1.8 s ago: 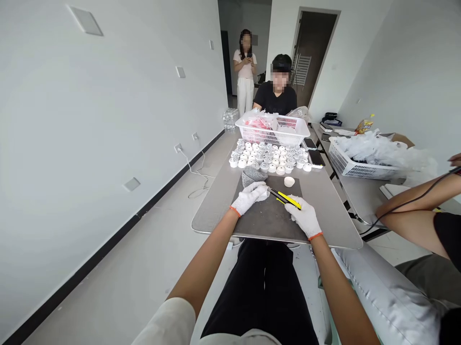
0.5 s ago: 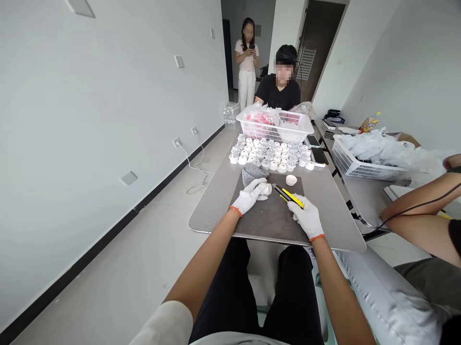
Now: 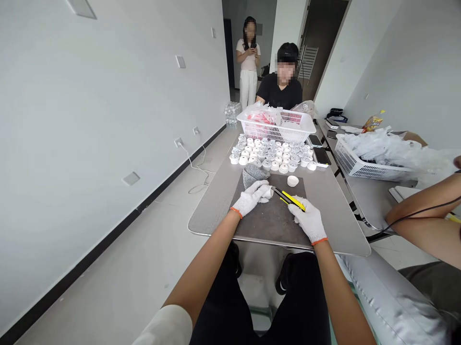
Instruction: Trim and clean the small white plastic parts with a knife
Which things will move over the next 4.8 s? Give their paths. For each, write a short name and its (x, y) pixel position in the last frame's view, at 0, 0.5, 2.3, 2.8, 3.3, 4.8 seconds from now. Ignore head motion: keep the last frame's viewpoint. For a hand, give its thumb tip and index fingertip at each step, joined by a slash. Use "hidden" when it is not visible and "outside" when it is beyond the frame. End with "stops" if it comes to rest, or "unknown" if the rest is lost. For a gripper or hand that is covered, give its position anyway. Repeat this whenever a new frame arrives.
left hand: (269, 186)/(269, 184) (269, 185)/(270, 185) (261, 187)/(261, 189) (259, 186)/(261, 188) unknown

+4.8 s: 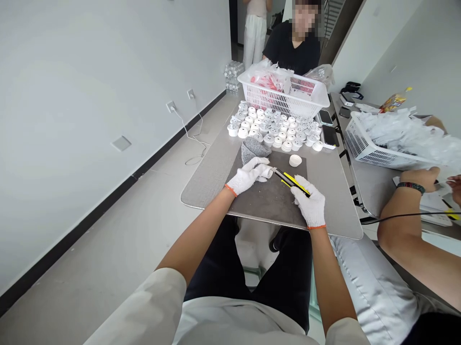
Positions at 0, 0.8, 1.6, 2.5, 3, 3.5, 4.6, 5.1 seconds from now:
left hand: (268, 165)/(268, 164) (267, 162)/(267, 164) (263, 160)/(266, 162) (263, 158)/(267, 162) (265, 164)/(272, 172) stops

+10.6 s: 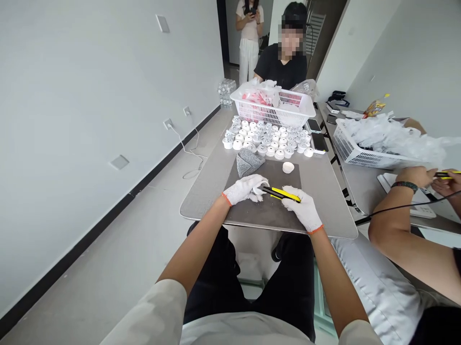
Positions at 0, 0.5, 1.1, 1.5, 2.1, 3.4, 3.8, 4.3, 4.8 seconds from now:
left hand: (265, 178)/(268, 183) (268, 183)/(269, 179) (266, 194)/(269, 176) (268, 192)/(267, 177) (268, 192)/(268, 180) (269, 193)/(269, 179) (267, 194)/(269, 179) (267, 195)/(268, 179) (268, 190)/(268, 180)

